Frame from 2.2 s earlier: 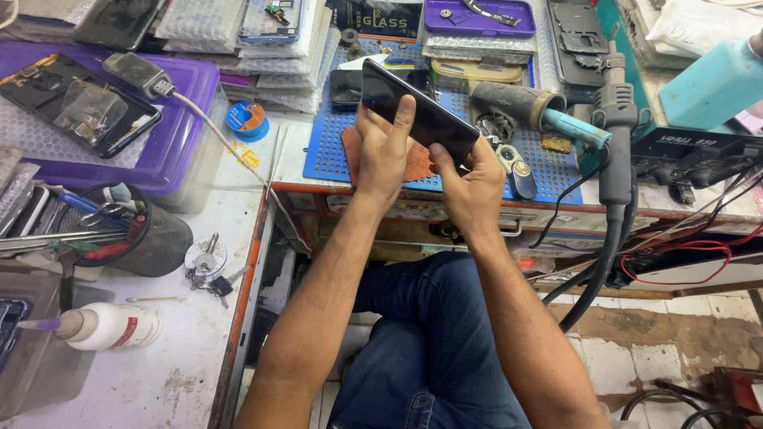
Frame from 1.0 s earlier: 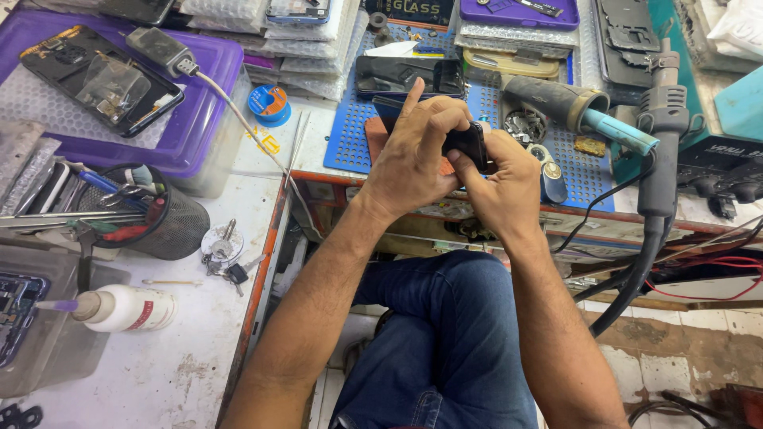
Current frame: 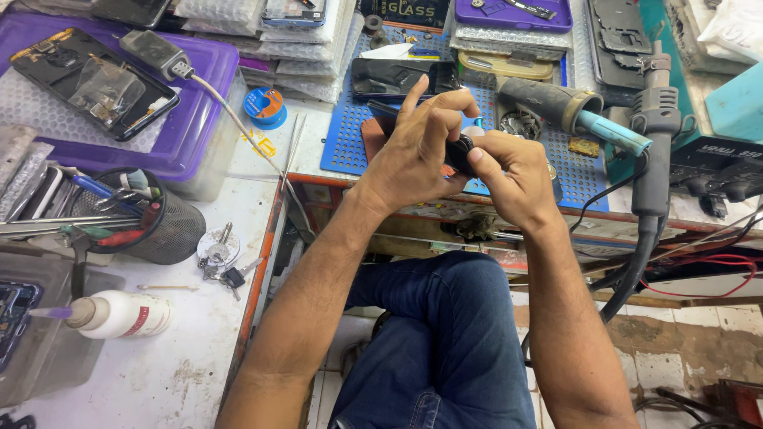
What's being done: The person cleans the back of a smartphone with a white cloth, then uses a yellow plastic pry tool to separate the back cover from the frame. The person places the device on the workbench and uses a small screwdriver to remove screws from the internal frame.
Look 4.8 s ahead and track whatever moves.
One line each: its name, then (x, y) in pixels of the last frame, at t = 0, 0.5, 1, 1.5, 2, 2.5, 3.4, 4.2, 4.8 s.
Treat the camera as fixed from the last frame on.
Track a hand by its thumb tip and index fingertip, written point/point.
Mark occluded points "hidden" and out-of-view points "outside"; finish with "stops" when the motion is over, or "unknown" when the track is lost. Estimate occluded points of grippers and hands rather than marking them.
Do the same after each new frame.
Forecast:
black smartphone body: (426, 135) (431, 132) (444, 125) (442, 126) (442, 124) (441, 127) (446, 124) (458, 122) (459, 83)
phone back cover with dotted grey lining: (424, 137) (430, 136) (442, 128) (441, 130) (440, 128) (440, 131) (445, 127) (456, 126) (455, 87)
yellow-tipped thin plastic pry tool: (470, 137) (481, 129) (505, 133) (496, 127) (487, 121) (485, 127) (495, 132) (491, 139) (498, 93)
left hand: (468, 168)/(454, 130) (473, 163)/(449, 122) (484, 156)/(469, 78) (481, 161)/(483, 84) (482, 159)/(479, 72) (477, 162)/(479, 107) (476, 159)/(478, 106) (479, 155)/(472, 103) (490, 118)/(443, 54)
right hand: (473, 153)/(467, 147) (485, 138)/(473, 130) (508, 129)/(531, 101) (502, 128)/(512, 119) (490, 129)/(499, 120) (488, 139)/(493, 131) (503, 138)/(514, 119) (492, 146)/(497, 135) (502, 111)/(511, 83)

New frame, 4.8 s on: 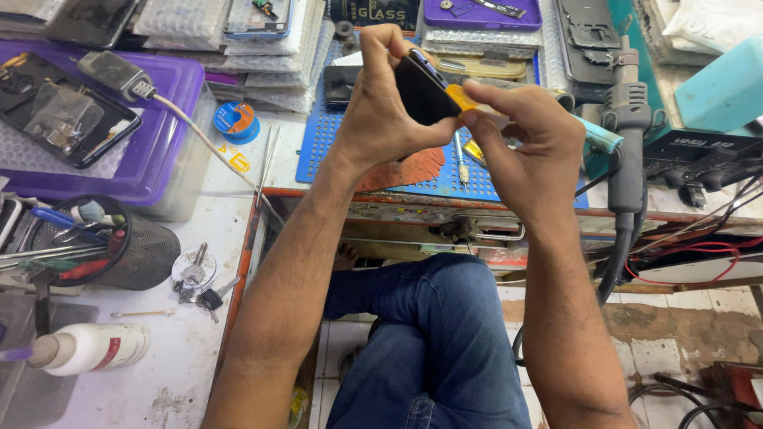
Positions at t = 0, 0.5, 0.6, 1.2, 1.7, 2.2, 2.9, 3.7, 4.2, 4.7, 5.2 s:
black smartphone body: (422, 88) (400, 95) (400, 105) (399, 120) (400, 118) (402, 119) (404, 120) (413, 111) (404, 112) (401, 106) (396, 106)
phone back cover with dotted grey lining: (418, 92) (399, 98) (398, 107) (394, 124) (395, 123) (397, 124) (398, 125) (405, 122) (392, 127) (378, 133) (371, 135)
yellow-tipped thin plastic pry tool: (460, 98) (433, 73) (433, 74) (434, 91) (431, 102) (431, 111) (435, 115) (429, 133) (450, 139) (418, 153) (413, 150)
left hand: (457, 121)/(403, 60) (425, 116)/(408, 64) (408, 111)/(407, 65) (419, 75)/(409, 74) (417, 72)/(415, 62) (422, 77)/(398, 82) (427, 77)/(426, 53) (437, 68)/(433, 53) (421, 97)/(405, 95) (407, 124)/(405, 101) (396, 132)/(402, 103)
right hand: (467, 116)/(473, 87) (443, 92)/(444, 65) (441, 87)/(445, 64) (435, 101)/(444, 94) (431, 112)/(439, 107) (431, 116)/(439, 113) (430, 121)/(437, 117) (426, 144)/(431, 136) (448, 149)/(453, 145) (420, 158)/(429, 150) (414, 154)/(422, 150)

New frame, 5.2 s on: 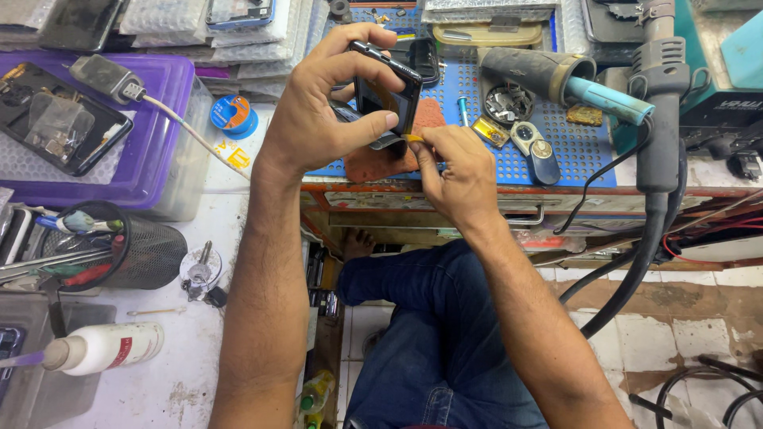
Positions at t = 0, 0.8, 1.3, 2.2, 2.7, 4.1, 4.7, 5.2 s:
black smartphone body: (387, 93) (384, 91) (378, 94) (400, 90) (384, 106) (435, 94) (409, 121) (388, 136)
phone back cover with dotted grey lining: (364, 126) (356, 132) (349, 135) (356, 131) (344, 163) (330, 173) (258, 167) (260, 167)
yellow-tipped thin plastic pry tool: (412, 138) (409, 142) (405, 151) (444, 71) (424, 98) (503, 115) (463, 144) (460, 133)
left hand: (390, 121)/(392, 90) (373, 140)/(382, 92) (366, 143)/(380, 88) (372, 125)/(349, 27) (337, 167)/(336, 120) (310, 194)/(309, 151) (255, 205)/(230, 162) (262, 208)/(227, 164)
right hand: (414, 142)/(421, 137) (412, 151)/(415, 146) (410, 158)/(415, 152) (417, 87)/(425, 74) (401, 116)/(408, 95) (474, 88)/(475, 87) (461, 124)/(450, 124) (425, 143)/(443, 150)

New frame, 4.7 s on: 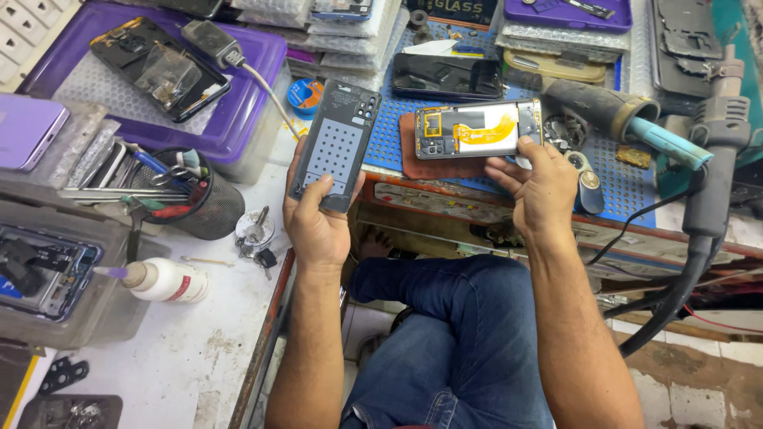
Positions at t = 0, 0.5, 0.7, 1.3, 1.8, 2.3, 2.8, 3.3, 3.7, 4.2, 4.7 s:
black smartphone body: (478, 130) (456, 141) (453, 146) stops
phone back cover with dotted grey lining: (336, 145) (343, 146) (360, 154) (405, 156) (443, 201) (446, 216) (448, 220) (452, 117) (453, 83) (448, 86) (448, 86)
yellow-tipped thin plastic pry tool: (526, 161) (528, 151) (531, 154) (441, 200) hidden hidden hidden (535, 141) (526, 99) (512, 87) (392, 100)
left hand: (328, 179)/(309, 136) (333, 183)/(307, 137) (345, 192)/(323, 145) (395, 201)/(360, 158) (400, 166)/(390, 138) (415, 157)/(415, 147) (424, 184)/(414, 155) (419, 120)/(396, 97) (421, 80)/(398, 69) (392, 101)/(379, 84) (443, 147)/(423, 111)
right hand: (528, 142)/(516, 140) (489, 154)/(502, 165) (485, 162)/(507, 169) (421, 219)/(428, 194) (451, 236)/(451, 223) (457, 247)/(458, 234) (474, 239)/(472, 224) (519, 148)/(533, 130) (506, 101)/(523, 81) (515, 72)/(517, 62) (398, 96)/(391, 91)

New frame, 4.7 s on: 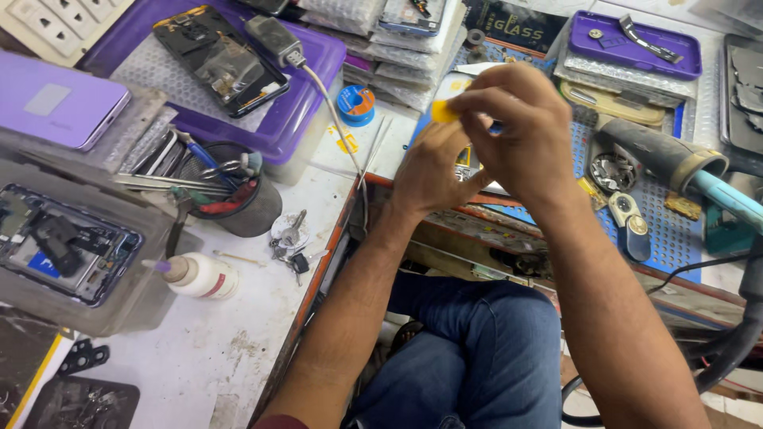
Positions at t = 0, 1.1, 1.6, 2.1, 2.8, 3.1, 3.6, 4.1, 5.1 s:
yellow-tipped thin plastic pry tool: (445, 111) (387, 151) stops
small blue screwdriver: (562, 176) (562, 176) (562, 176) (562, 176) (562, 176) (562, 176) (564, 155) (600, 141) (575, 167)
left hand: (496, 167)/(479, 127) (475, 149)/(452, 104) (474, 142)/(455, 103) (436, 110)/(443, 93) (495, 207)/(496, 112) (491, 214)/(494, 109) (478, 206)/(495, 105) (477, 203)/(494, 102) (460, 208)/(463, 103)
right hand: (462, 111)/(458, 106) (262, 170)/(249, 152) (296, 202)/(293, 185) (577, 179)/(582, 159) (567, 167)/(572, 147) (560, 170)/(573, 150) (570, 164)/(577, 139) (602, 142)/(586, 138) (542, 204)/(558, 145)

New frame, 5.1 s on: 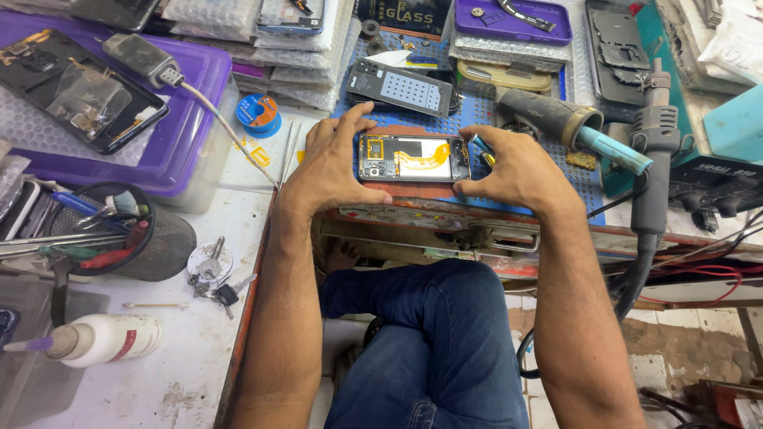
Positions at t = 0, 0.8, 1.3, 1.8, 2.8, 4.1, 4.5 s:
small blue screwdriver: (484, 149) (465, 155) (477, 153) (494, 213) (721, 268) (480, 160) (405, 118)
left hand: (385, 206)/(367, 102) (390, 208)/(379, 100) (392, 208)/(373, 100) (398, 190)/(383, 107) (397, 160)/(386, 106) (381, 161)/(359, 101) (379, 201)/(359, 106)
right hand: (459, 189)/(463, 131) (458, 182)/(459, 128) (460, 186)/(469, 127) (495, 223)/(489, 196) (703, 243)/(719, 240) (453, 147)/(461, 141) (396, 128)/(393, 116)

